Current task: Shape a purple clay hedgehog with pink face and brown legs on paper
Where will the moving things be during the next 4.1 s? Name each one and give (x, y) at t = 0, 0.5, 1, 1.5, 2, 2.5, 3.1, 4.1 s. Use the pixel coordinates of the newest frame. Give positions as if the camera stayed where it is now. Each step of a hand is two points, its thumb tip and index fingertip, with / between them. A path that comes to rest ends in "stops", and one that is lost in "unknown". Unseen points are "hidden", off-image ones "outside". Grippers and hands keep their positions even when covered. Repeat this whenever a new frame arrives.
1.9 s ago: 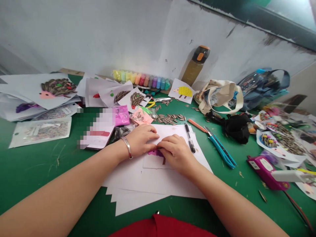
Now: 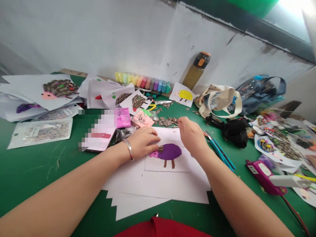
right hand: (181, 125)/(176, 128) (166, 154)/(160, 156) (165, 153)/(159, 154) (163, 153)/(159, 157) (165, 152)/(165, 158) (165, 151)/(164, 156) (176, 127)/(173, 130) (166, 156)/(161, 160)

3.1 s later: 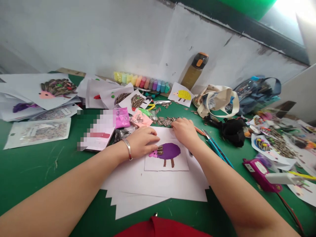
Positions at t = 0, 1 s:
right hand: (175, 126)/(172, 129) (165, 155)/(161, 159)

